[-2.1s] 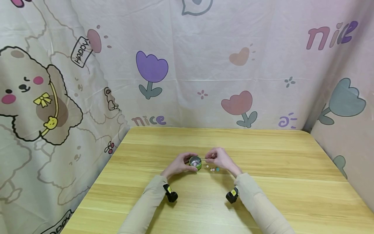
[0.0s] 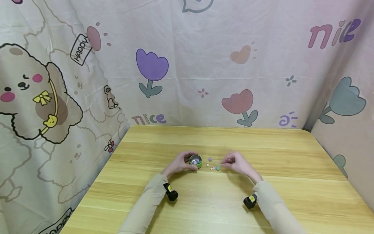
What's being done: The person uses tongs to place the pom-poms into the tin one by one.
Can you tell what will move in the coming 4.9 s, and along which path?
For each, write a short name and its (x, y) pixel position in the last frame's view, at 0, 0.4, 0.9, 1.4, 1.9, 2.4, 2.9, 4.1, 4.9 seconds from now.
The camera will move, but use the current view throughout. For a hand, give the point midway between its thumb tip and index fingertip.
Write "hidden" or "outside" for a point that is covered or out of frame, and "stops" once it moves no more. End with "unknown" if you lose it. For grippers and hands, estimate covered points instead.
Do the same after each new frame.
small thin tongs: (220, 163) (225, 166) (225, 167) (226, 167) (225, 167) (225, 167) (224, 165) (214, 159) (207, 159)
teal pom-pom: (218, 168) (218, 168) (218, 168) (218, 168) (218, 168) (218, 168) (216, 167) (206, 159) (199, 160)
right hand: (220, 166) (223, 169) (224, 170) (224, 170) (223, 170) (223, 170) (223, 168) (211, 162) (204, 162)

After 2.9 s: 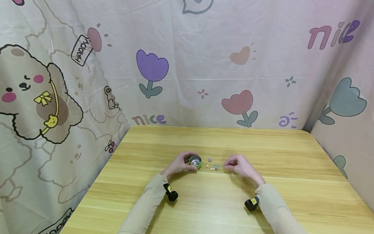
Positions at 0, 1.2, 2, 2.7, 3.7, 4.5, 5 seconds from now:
small thin tongs: (224, 166) (214, 159) (207, 159) (209, 160) (218, 161) (225, 162) (227, 164)
teal pom-pom: (216, 167) (206, 159) (199, 160) hidden hidden hidden hidden
right hand: (222, 169) (210, 163) (204, 162) (206, 163) (216, 165) (224, 165) (227, 168)

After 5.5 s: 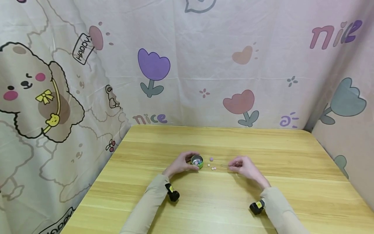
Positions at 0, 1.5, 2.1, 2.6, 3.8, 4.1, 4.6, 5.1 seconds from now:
small thin tongs: (228, 166) (223, 167) (224, 166) (224, 164) (219, 158) (217, 157) (214, 157) (210, 157)
pale pink pom-pom: (215, 168) (215, 168) (216, 166) (217, 163) (212, 157) (209, 156) (206, 156) (203, 157)
right hand: (226, 169) (221, 171) (223, 169) (223, 167) (217, 161) (215, 161) (212, 160) (208, 161)

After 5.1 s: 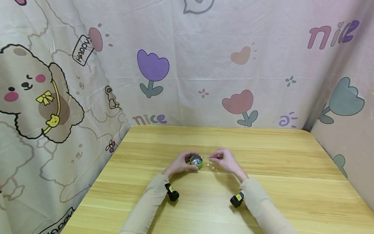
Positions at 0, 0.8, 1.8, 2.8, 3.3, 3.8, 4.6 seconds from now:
small thin tongs: (209, 157) (207, 158) (216, 162) (220, 166) stops
right hand: (207, 161) (205, 161) (214, 165) (218, 169) stops

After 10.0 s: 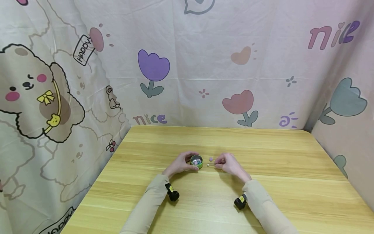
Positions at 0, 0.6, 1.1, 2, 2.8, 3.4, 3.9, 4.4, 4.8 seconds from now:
small thin tongs: (214, 164) (214, 164) (214, 163) (211, 159) (207, 158) (207, 158) (210, 157) (214, 158) (216, 158)
pale yellow pom-pom: (208, 165) (208, 165) (208, 163) (204, 158) (200, 158) hidden hidden hidden hidden
right hand: (212, 167) (212, 167) (212, 166) (209, 162) (204, 161) (204, 161) (207, 161) (211, 161) (214, 161)

